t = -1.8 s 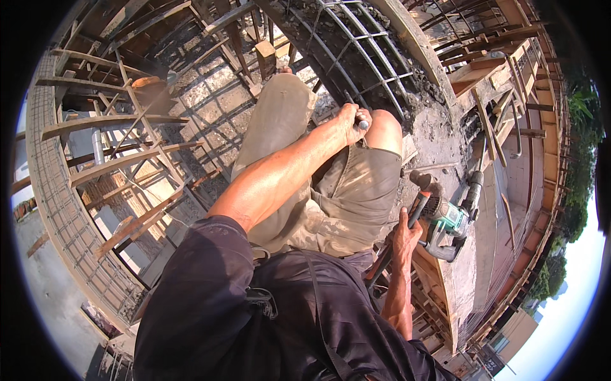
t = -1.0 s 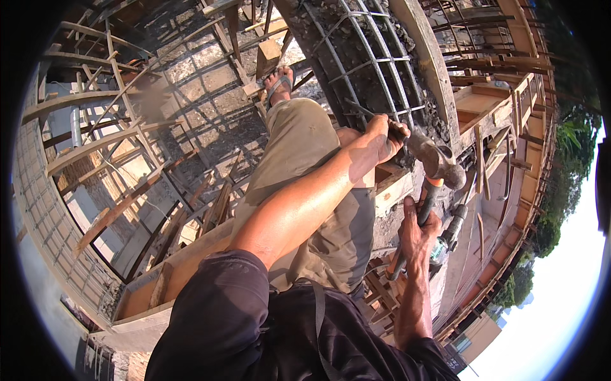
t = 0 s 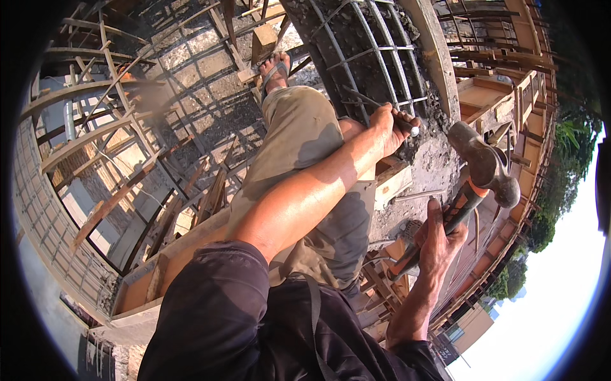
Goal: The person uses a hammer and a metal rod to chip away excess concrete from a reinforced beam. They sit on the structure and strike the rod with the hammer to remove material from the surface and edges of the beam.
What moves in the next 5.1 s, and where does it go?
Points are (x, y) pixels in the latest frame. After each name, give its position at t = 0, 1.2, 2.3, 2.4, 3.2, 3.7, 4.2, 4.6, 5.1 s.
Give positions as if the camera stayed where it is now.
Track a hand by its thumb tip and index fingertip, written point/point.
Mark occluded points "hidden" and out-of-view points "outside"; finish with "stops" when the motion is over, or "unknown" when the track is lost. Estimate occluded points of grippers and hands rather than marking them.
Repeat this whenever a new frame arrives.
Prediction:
ball-peen hammer with black and orange handle: (463, 202) (485, 244) (422, 185) (422, 185) (436, 193) (417, 180) (411, 212) (410, 229) (392, 238)
metal chisel rod: (384, 112) (388, 109) (383, 111) (384, 112) (385, 110) (379, 105) (366, 68) (373, 117) (340, 102)
left hand: (386, 103)/(396, 112) (390, 96)/(401, 108) (396, 103)/(401, 113) (396, 102)/(401, 112) (396, 99)/(400, 114) (396, 103)/(398, 112) (373, 64)/(373, 68) (378, 101)/(373, 103) (360, 91)/(360, 100)
right hand: (440, 201)/(436, 222) (449, 193)/(440, 217) (405, 192)/(409, 211) (407, 193)/(410, 212) (422, 193)/(416, 207) (405, 190)/(404, 206) (399, 222)/(399, 236) (395, 236)/(394, 247) (381, 246)/(379, 257)

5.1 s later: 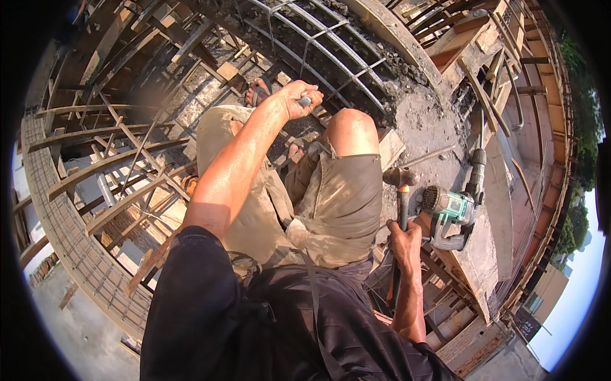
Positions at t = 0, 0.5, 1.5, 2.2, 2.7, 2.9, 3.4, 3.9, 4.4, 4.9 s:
ball-peen hammer with black and orange handle: (403, 211) (392, 221) (387, 239) (388, 230) (387, 226) (386, 224) (385, 223) (388, 219) (414, 207) (459, 110)
metal chisel rod: (304, 100) (300, 101) (295, 117) (284, 119) (277, 117) (283, 121) (290, 106) (314, 58) (323, 49) (312, 47)
left hand: (316, 83)/(322, 91) (303, 91)/(309, 100) (296, 115)/(302, 117) (279, 132)/(276, 128) (277, 133)/(278, 130) (284, 141)/(278, 132) (297, 97)/(297, 98) (331, 39)/(325, 36) (336, 42)/(332, 36) (333, 47)/(326, 42)
right hand: (392, 223)/(394, 235) (384, 233)/(386, 243) (378, 245)/(381, 255) (375, 234)/(377, 244) (375, 230)/(376, 241) (374, 230)/(375, 238) (373, 226)/(374, 233) (381, 229)/(383, 237) (400, 218)/(404, 231) (415, 118)/(416, 139)

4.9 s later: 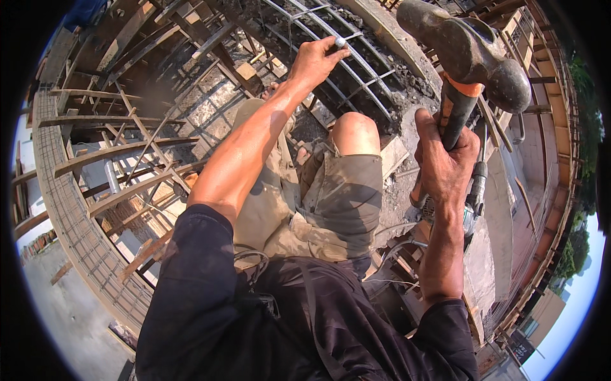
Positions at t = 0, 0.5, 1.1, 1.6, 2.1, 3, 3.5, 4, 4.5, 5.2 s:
ball-peen hammer with black and orange handle: (456, 110) (473, 66) (523, 83) (535, 65) (479, 49) (398, 88) (390, 80) (430, 147) (435, 147) (424, 40)
metal chisel rod: (329, 52) (333, 49) (339, 49) (342, 48) (340, 47) (343, 48) (343, 51) (328, 47) (334, 55) (325, 37)
left hand: (348, 54)/(342, 49) (350, 56)/(346, 47) (354, 56)/(349, 46) (357, 57)/(353, 46) (357, 56)/(352, 46) (351, 51)/(347, 42) (357, 58)/(354, 49) (340, 41)/(334, 40) (348, 52)/(341, 46) (335, 37)/(340, 34)
right hand: (417, 115)/(417, 136) (419, 73)/(417, 99) (444, 56)/(439, 85) (467, 32)/(470, 71) (430, 71)/(436, 96) (387, 100)/(394, 114) (391, 89)/(397, 105) (416, 161)/(421, 176) (416, 156)/(419, 175) (395, 57)/(400, 83)

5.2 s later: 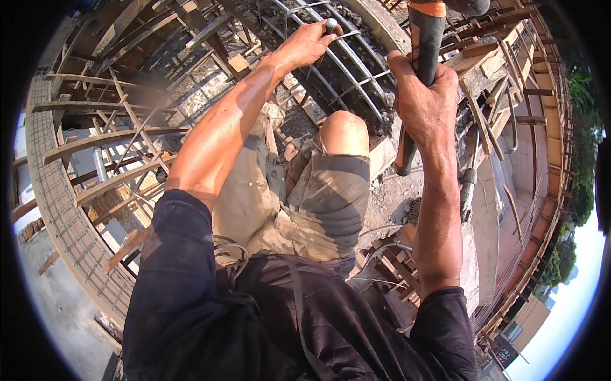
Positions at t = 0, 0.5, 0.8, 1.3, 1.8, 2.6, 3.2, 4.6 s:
ball-peen hammer with black and orange handle: (425, 46) (514, 51) (366, 83) (368, 85) (413, 185) (386, 215) stops
metal chisel rod: (324, 34) (325, 36) (317, 48) (318, 46) (313, 7) (302, 63) (308, 79) (315, 76)
left hand: (334, 35)/(339, 32) (336, 37)/(340, 36) (332, 42)/(332, 39) (337, 37)/(333, 38) outside/(321, 1) (296, 39)/(304, 61) (308, 55)/(310, 77) (325, 60)/(319, 78)
right hand: (394, 61)/(396, 87) (434, 24)/(430, 53) (363, 100)/(373, 111) (367, 107)/(373, 116) (398, 195)/(398, 208) (375, 221)/(376, 231) (371, 216)/(372, 228) (371, 217)/(371, 229)

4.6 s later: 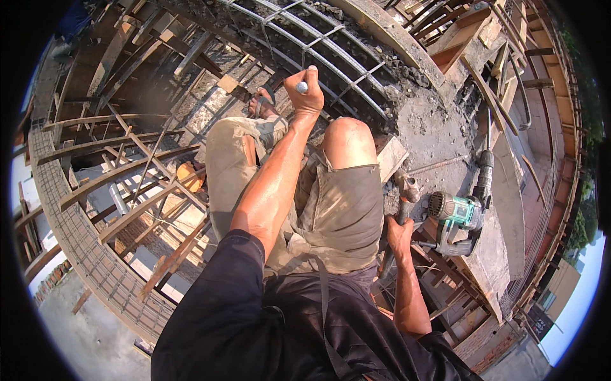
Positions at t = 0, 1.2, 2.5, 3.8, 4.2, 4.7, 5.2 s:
ball-peen hammer with black and orange handle: (403, 211) (406, 207) (445, 106) (397, 97) (408, 89) (460, 119) (457, 111)
metal chisel rod: (303, 84) (327, 58) (329, 76) (337, 64) (339, 66) (338, 54) (333, 53)
left hand: (309, 65)/(307, 85) (347, 46)/(336, 60) (349, 60)/(344, 77) (352, 65)/(352, 63) (357, 62)/(353, 65) (355, 41)/(351, 52) (350, 39)/(351, 43)
right hand: (389, 216)/(391, 227) (397, 213)/(400, 219) (409, 105)/(423, 140) (385, 113)/(398, 132) (390, 101)/(401, 126) (424, 126)/(436, 148) (403, 110)/(420, 147)

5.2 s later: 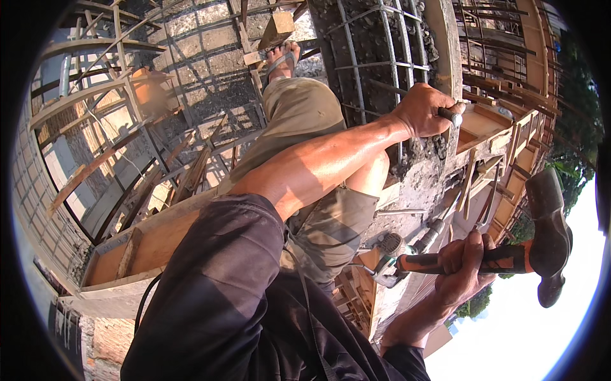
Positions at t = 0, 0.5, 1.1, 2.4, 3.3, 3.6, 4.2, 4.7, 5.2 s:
ball-peen hammer with black and orange handle: (501, 259) (498, 235) (527, 293) (512, 259) (523, 291) (439, 199) (491, 214) (478, 212) (454, 197)
metal chisel rod: (430, 107) (418, 101) (418, 105) (420, 99) (409, 103) (409, 106) (410, 101) stops
left hand: (455, 116)/(449, 115) (440, 108)/(428, 109) (438, 121)/(434, 117) (446, 118)/(449, 115) (432, 123)/(425, 120) (425, 122)/(422, 117) (427, 117)/(423, 113) stops
right hand: (476, 230)/(468, 253) (466, 205)/(463, 231) (522, 237)/(497, 262) (493, 238)/(484, 258) (504, 244)/(485, 266) (422, 194)/(422, 217) (461, 204)/(459, 224) (454, 205)/(450, 225) (432, 198)/(434, 218)

